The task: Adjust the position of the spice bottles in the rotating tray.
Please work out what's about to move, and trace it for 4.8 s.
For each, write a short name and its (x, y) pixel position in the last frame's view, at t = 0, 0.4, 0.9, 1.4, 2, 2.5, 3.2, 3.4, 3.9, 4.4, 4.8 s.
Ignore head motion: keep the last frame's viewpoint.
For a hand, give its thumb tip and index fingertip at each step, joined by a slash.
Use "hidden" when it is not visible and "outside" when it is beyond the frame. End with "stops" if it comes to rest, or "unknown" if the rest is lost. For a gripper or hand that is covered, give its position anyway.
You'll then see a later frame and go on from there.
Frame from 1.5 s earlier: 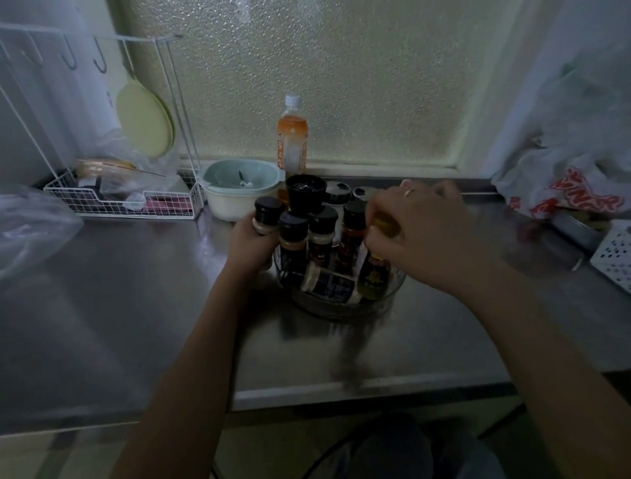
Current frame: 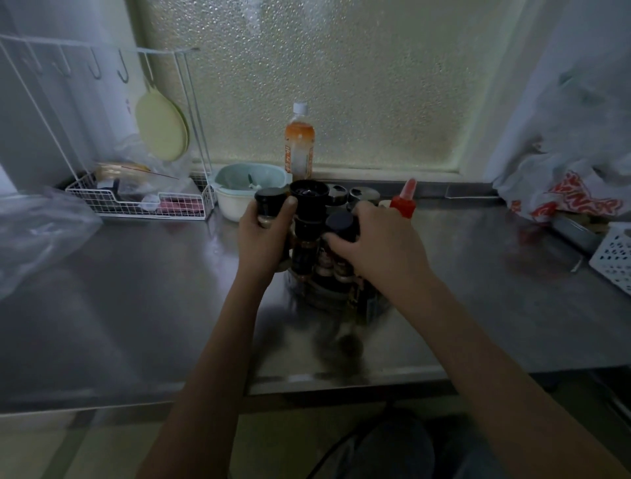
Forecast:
round clear rotating spice tray: (335, 294) (335, 294) (335, 294) (351, 293) (347, 290) (348, 292) (350, 295) (351, 294) (353, 297) (352, 294) (359, 244)
black-capped bottle of pale spice: (273, 225) (313, 203) (354, 252) (352, 256) stops
yellow-capped dark bottle: (369, 294) (369, 294) (391, 261) (384, 257) stops
black-capped bottle of brown spice: (306, 247) (306, 247) (306, 247) (306, 247) (305, 250) (316, 247) (315, 253) (313, 254) (321, 253) (338, 198) (338, 198)
left hand: (289, 197)/(285, 203) (327, 198)/(315, 191) (363, 252)/(351, 206) (357, 265)/(288, 212) (326, 276)/(297, 241) (319, 267)/(299, 253) (310, 277)/(297, 257) (308, 271)/(280, 239) (318, 275)/(304, 272) (304, 264)/(298, 271) (315, 227)/(308, 231)
right hand: (324, 228)/(349, 219) (344, 237)/(363, 200) (369, 230)/(391, 224) (361, 273)/(414, 227) (366, 285)/(407, 242) (362, 285)/(399, 266) (378, 277)/(402, 274) (395, 268)/(410, 274) (391, 277)/(391, 278) (399, 258)/(388, 271) (395, 229)/(391, 232)

